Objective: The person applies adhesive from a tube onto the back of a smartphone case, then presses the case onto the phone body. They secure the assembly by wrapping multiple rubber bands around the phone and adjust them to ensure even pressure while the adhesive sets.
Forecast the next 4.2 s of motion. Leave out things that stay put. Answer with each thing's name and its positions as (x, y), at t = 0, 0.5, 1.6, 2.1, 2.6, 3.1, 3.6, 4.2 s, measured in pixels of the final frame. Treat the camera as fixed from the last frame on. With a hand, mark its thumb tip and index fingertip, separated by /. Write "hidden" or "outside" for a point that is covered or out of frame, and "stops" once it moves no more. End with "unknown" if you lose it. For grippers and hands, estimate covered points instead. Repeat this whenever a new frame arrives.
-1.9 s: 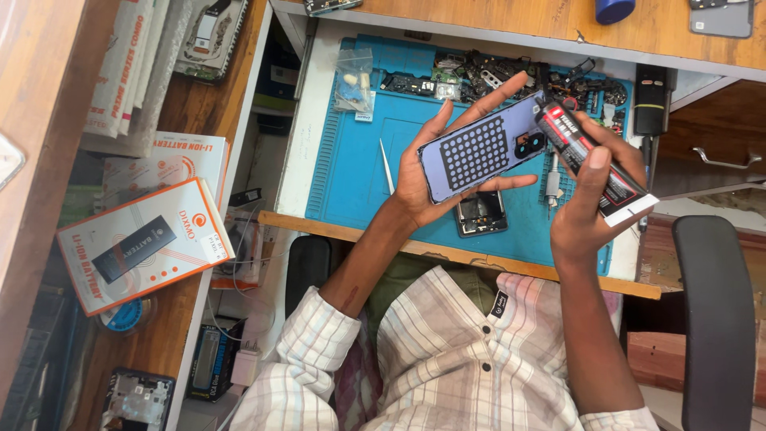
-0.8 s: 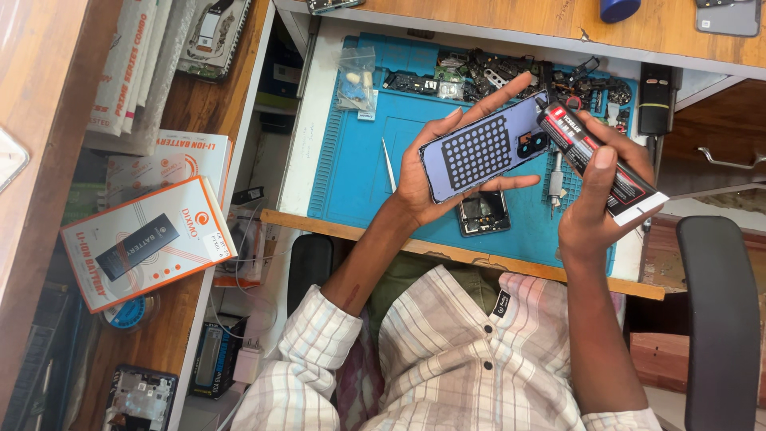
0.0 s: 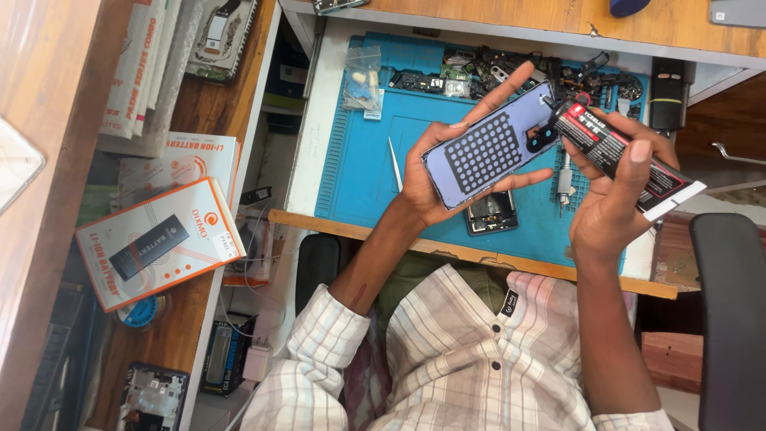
lavender phone back cover: (491, 145) (492, 149) (467, 138) (464, 95) (365, 76) (379, 72) (389, 67) (398, 61)
black and red adhesive tube: (625, 157) (612, 161) (603, 137) (516, 122) (398, 66) (449, 102) (467, 114) (469, 122)
small black tube cap: hidden hidden hidden hidden (434, 188) (513, 128) (538, 81) (532, 79)
left hand: (460, 127)/(520, 75) (460, 134)/(523, 79) (454, 139)/(447, 50) (493, 157)/(495, 105) (403, 100)/(385, 57) (468, 125)/(450, 81) (481, 142)/(466, 94) (482, 148)/(470, 102)
right hand: (643, 147)/(628, 126) (625, 153)/(610, 130) (660, 131)/(615, 112) (556, 114)/(520, 103) (458, 170)/(460, 146) (509, 138)/(517, 118) (541, 78)/(541, 60) (535, 82)/(536, 62)

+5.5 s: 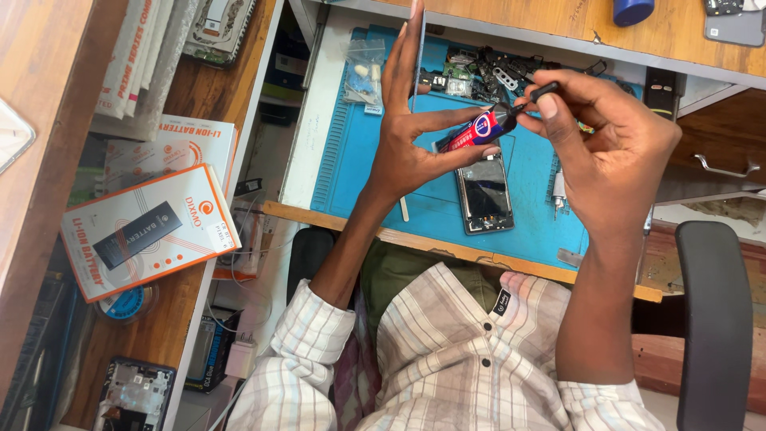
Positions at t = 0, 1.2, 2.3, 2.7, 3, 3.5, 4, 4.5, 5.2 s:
lavender phone back cover: (418, 60) (421, 60) (433, 66) (438, 69) (434, 68) (425, 64) (354, 63) (425, 92) (615, 151)
black and red adhesive tube: (474, 131) (474, 133) (482, 141) (482, 141) (475, 139) (485, 129) (462, 115) (442, 152) (442, 152)
small black tube cap: (545, 91) (549, 96) (524, 119) hidden hidden hidden (449, 42) hidden hidden
left hand: (488, 155)/(482, 113) (486, 155)/(479, 117) (493, 162)/(485, 124) (495, 160)/(483, 126) (487, 152)/(481, 119) (491, 152)/(482, 114) (416, 96)/(400, 61) (389, 86)/(406, 31) (493, 145)/(476, 106)
right hand: (545, 93)/(545, 71) (546, 95)/(542, 81) (514, 111)/(521, 94) (511, 108)/(518, 107) (520, 113)/(508, 103) (526, 122)/(517, 76) (480, 145)/(471, 143) (454, 183)/(455, 184) (659, 175)/(607, 142)

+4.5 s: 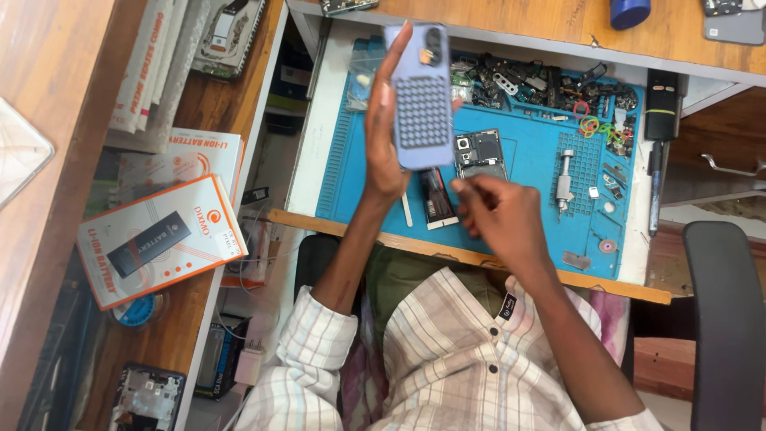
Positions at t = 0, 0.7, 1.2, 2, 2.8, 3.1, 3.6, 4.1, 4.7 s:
lavender phone back cover: (421, 97) (611, 149) (626, 154) (557, 171) (504, 172) (504, 172) (507, 176) (503, 180) (511, 194)
smartphone body: (482, 165) (482, 165) (509, 192) (540, 171) (513, 176) (514, 176) (522, 177) (527, 180) (528, 186)
left hand: (385, 93)/(401, 40) (490, 147)/(473, 109) (490, 189)/(473, 134) (439, 118)/(483, 89) (439, 117)/(510, 98) (442, 116)/(510, 99) (465, 136)/(511, 95) (456, 132)/(522, 121) (479, 157)/(520, 130)
right hand: (454, 185)/(455, 186) (655, 172)/(603, 141) (678, 179)/(626, 145) (529, 216)/(598, 147) (479, 212)/(535, 155) (477, 213)/(525, 158) (479, 219)/(526, 164) (510, 195)/(552, 150) (534, 156)/(523, 168)

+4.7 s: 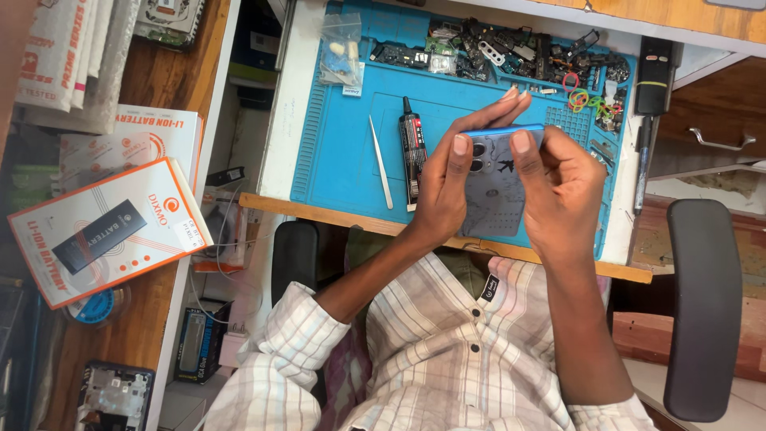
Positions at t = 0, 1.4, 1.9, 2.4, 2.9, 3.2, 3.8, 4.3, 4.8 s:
lavender phone back cover: (496, 180) (520, 169) (524, 180) (522, 185) (481, 141) (477, 141) (464, 131) (453, 125) (460, 134)
smartphone body: (496, 180) (520, 169) (524, 180) (522, 185) (485, 141) (481, 141) (468, 132) (453, 125) (460, 134)
left hand: (461, 141)/(505, 112) (490, 146)/(506, 121) (507, 165)/(504, 120) (515, 166)/(507, 108) (466, 125)/(465, 87) (459, 125)/(458, 87) (449, 119)/(425, 71) (441, 112)/(417, 66) (443, 105)/(462, 92)
right hand: (519, 140)/(508, 152) (566, 149)/(543, 147) (534, 150)/(544, 144) (590, 117)/(555, 146) (490, 175)/(518, 121) (493, 172)/(511, 140) (474, 186)/(498, 136) (480, 186)/(482, 145) (504, 176)/(492, 151)

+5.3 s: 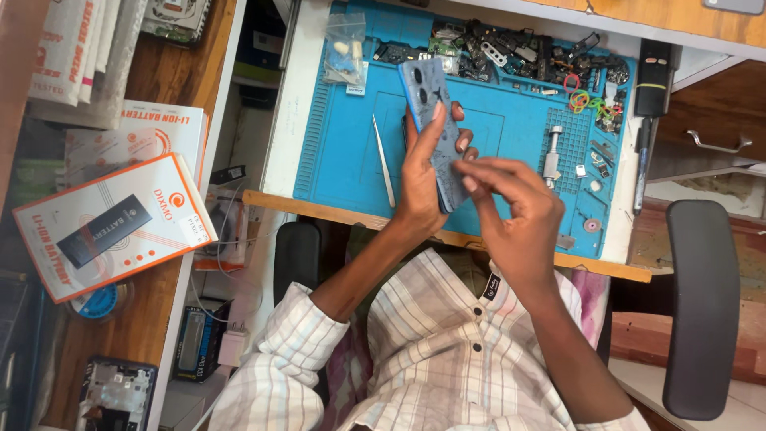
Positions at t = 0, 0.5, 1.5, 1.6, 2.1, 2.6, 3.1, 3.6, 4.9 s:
lavender phone back cover: (433, 133) (441, 139) (475, 155) (477, 155) (481, 160) (488, 167) (491, 169) (500, 175) (505, 175)
smartphone body: (431, 133) (437, 139) (475, 155) (477, 155) (481, 160) (488, 167) (491, 169) (500, 175) (505, 175)
left hand: (432, 112)/(439, 101) (416, 114)/(428, 81) (447, 162)/(446, 126) (448, 160)/(450, 128) (441, 160)/(451, 128) (443, 142)/(493, 147) (450, 131)/(523, 146) (468, 136)/(518, 159) (485, 152)/(512, 149)
right hand: (462, 185)/(465, 161) (449, 203)/(449, 150) (477, 142)/(488, 101) (470, 139)/(483, 99) (469, 145)/(486, 98) (474, 150)/(496, 115) (487, 145)/(516, 84) (500, 142)/(526, 93) (515, 128)/(534, 105)

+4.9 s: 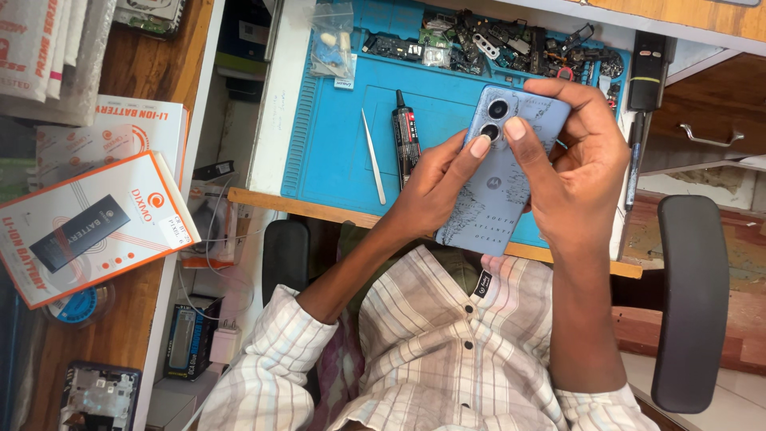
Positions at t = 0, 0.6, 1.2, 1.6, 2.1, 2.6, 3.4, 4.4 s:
lavender phone back cover: (500, 170) (502, 167) (503, 172) (502, 169) (488, 164) (480, 156) (464, 138) (436, 128)
smartphone body: (500, 170) (502, 167) (503, 172) (502, 169) (488, 164) (480, 156) (464, 138) (436, 128)
left hand: (481, 146)/(508, 143) (483, 140)/(511, 141) (485, 137)/(525, 133) (468, 124)/(521, 126) (456, 115)/(507, 121) (447, 110)/(498, 108) (431, 96)/(490, 98) (391, 92)/(444, 71)
right hand: (511, 122)/(532, 97) (519, 113)/(532, 96) (575, 115)/(545, 93) (558, 120)/(536, 90) (517, 152)/(515, 93) (501, 167)/(511, 84) (481, 208)/(504, 102) (468, 219)/(425, 176)

